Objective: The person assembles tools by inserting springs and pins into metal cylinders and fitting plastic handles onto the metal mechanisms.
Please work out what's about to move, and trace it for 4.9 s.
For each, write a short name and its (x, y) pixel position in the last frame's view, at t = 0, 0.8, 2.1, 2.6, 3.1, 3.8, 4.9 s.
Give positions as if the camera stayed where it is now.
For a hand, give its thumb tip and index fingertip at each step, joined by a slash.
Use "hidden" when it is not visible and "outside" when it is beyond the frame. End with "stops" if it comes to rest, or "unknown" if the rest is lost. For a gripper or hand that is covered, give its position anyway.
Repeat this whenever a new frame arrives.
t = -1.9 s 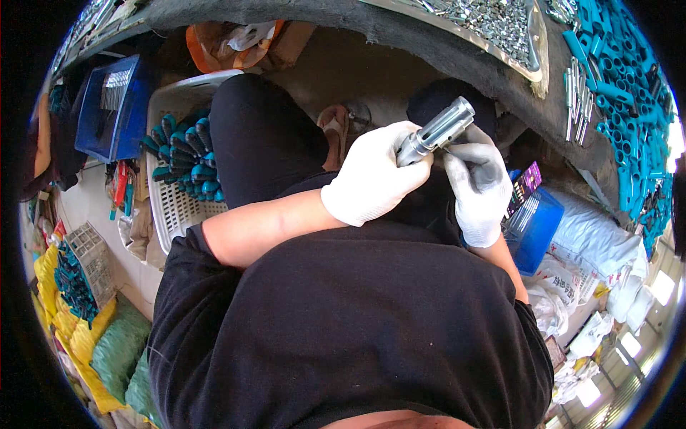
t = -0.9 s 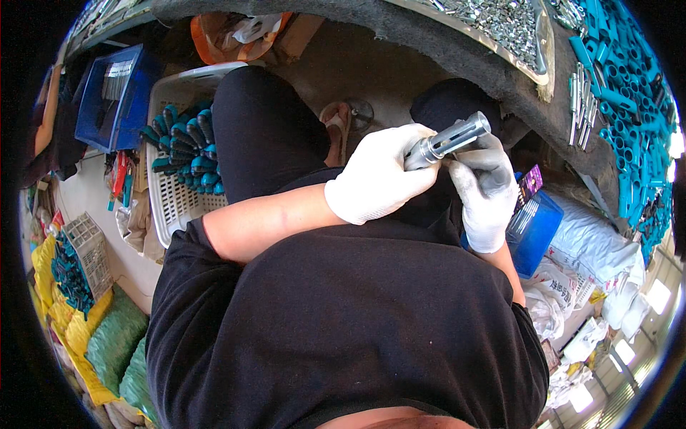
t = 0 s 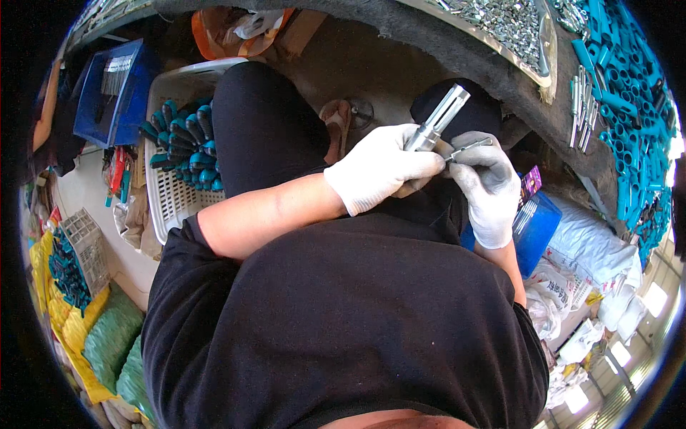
slotted metal cylinder: (437, 119) (436, 113) (439, 122) (437, 125) (430, 118) (416, 105) (429, 114)
small metal shaft: (467, 149) (476, 151) (463, 160) (450, 164) (453, 152) (452, 133) (459, 135)
thin metal pin: (454, 162) (465, 164) hidden hidden hidden hidden (449, 147)
left hand: (439, 162)/(444, 160) (446, 155)/(453, 159) (442, 162)/(442, 160) (440, 166)/(441, 166) (436, 157)/(438, 158) (428, 140)/(433, 142) (434, 151)/(434, 145)
right hand: (451, 171)/(457, 161) (460, 174)/(469, 165) (451, 176)/(468, 150) (449, 175)/(453, 162) (464, 161)/(467, 152) (486, 151)/(490, 143) (452, 156)/(461, 152)

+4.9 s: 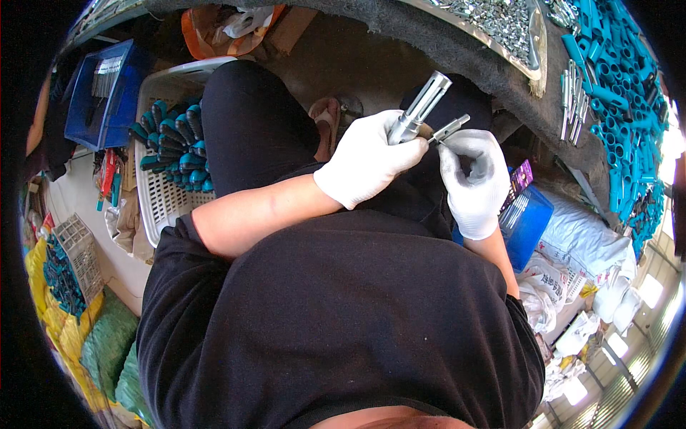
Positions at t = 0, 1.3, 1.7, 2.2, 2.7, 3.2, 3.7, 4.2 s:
slotted metal cylinder: (419, 108) (426, 115) (430, 123) (430, 127) (429, 132) (429, 133) (430, 132) (430, 123)
small metal shaft: (449, 129) (453, 144) (443, 156) (442, 163) (446, 167) (445, 170) (451, 168) (456, 158)
thin metal pin: (439, 142) (441, 156) (440, 162) (437, 169) (435, 174) (435, 175) (438, 176) hidden
left hand: (424, 145)/(424, 139) (432, 156)/(429, 150) (431, 162)/(431, 155) (426, 168)/(420, 163) (423, 172)/(416, 168) (422, 173)/(414, 170) (430, 172)/(423, 168) (435, 168)/(434, 164)
right hand: (443, 151)/(451, 146) (437, 168)/(448, 158) (436, 179)/(451, 156) (434, 188)/(449, 163) (431, 190)/(441, 163) (430, 189)/(439, 164) (432, 189)/(447, 158) (436, 175)/(456, 133)

